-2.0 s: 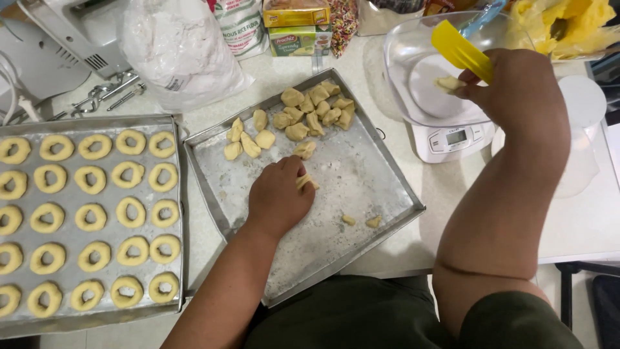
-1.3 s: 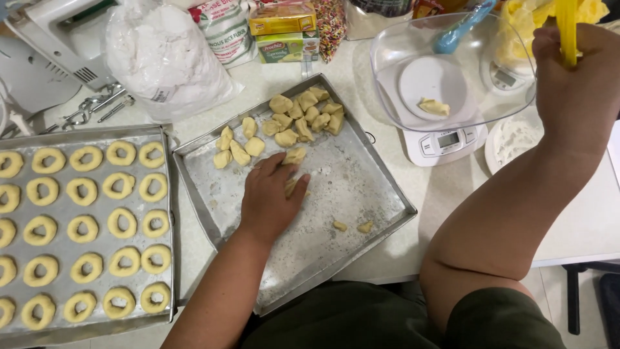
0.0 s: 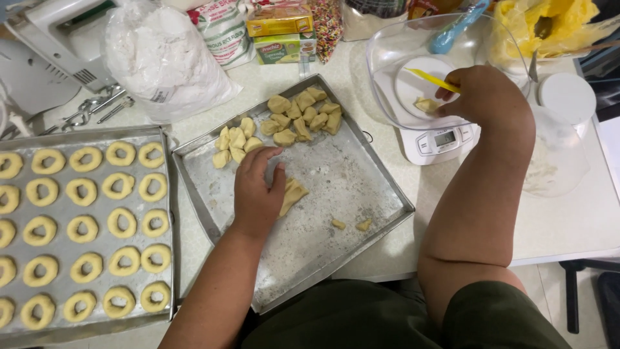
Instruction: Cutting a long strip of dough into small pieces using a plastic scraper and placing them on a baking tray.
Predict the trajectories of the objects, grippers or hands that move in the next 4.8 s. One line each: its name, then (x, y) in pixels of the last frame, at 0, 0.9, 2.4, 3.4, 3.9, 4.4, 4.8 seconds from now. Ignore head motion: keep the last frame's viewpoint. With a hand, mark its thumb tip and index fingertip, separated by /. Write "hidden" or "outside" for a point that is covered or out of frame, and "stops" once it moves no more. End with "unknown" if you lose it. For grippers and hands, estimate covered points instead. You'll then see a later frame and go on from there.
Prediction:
yellow plastic scraper: (434, 80) (297, 98) (311, 177) (316, 187) (322, 189) (351, 158) (346, 156)
strip of dough: (293, 194) (288, 195) (303, 186) stops
small dough piece: (426, 105) (311, 93) (288, 113) stops
small dough piece: hidden hidden hidden hidden hidden (346, 188) (352, 173)
left hand: (280, 165)/(282, 150) (303, 197)/(284, 167) (306, 190)/(300, 181) (302, 190)/(296, 184) (301, 191)/(294, 186) stops
right hand: (439, 115)/(444, 102) (303, 111)/(297, 82) (330, 200)/(331, 196) (338, 214)/(332, 207) (345, 213)/(340, 206) (358, 186)/(365, 168) (362, 184)/(364, 171)

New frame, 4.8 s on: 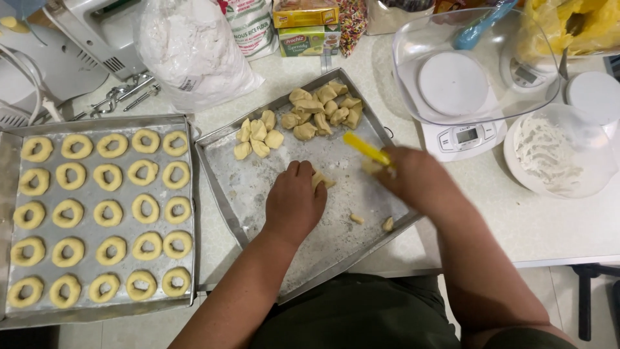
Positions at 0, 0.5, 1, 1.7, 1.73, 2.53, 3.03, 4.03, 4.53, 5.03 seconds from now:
yellow plastic scraper: (366, 149) (461, 59) (545, 34) (529, 36) (529, 36) (453, 75) (307, 114) (336, 164) (319, 165) (338, 178)
small dough piece: (372, 167) (450, 89) (460, 95) (460, 95) (460, 95) (452, 96) (336, 106) (285, 128) stops
right hand: (381, 178)/(383, 165) (458, 96)/(467, 80) (528, 52)/(546, 76) (526, 61)/(518, 55) (523, 60)/(518, 55) (459, 94)/(472, 85) (319, 124)/(308, 109) (350, 183)/(352, 180) (337, 185)/(335, 184) (366, 204)/(361, 202)

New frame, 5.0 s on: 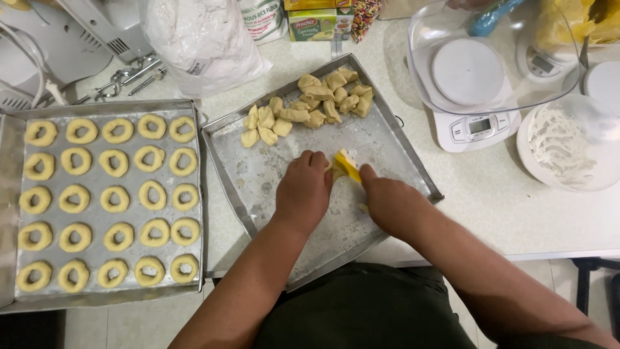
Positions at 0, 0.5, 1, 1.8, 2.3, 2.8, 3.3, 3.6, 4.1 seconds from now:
yellow plastic scraper: (348, 168) (337, 154) (375, 124) (501, 23) (495, 35) (537, 24) (529, 27) (523, 29) (505, 39)
small dough piece: hidden (345, 151) (345, 151) (478, 47) (464, 85) stops
left hand: (326, 174)/(323, 171) (327, 173)/(322, 173) (327, 170)/(321, 172) (328, 168)/(323, 170) (329, 168)/(322, 169) (329, 168)/(322, 168) (329, 167)/(322, 168) (329, 167)/(323, 168) (330, 167)/(322, 157)
right hand: (376, 194)/(370, 193) (361, 177)/(354, 180) (380, 160)/(377, 141) (487, 61)/(498, 51) (498, 56)/(501, 48) (530, 48)/(525, 52) (523, 48)/(519, 50) (521, 52)/(516, 50) (503, 60)/(509, 61)

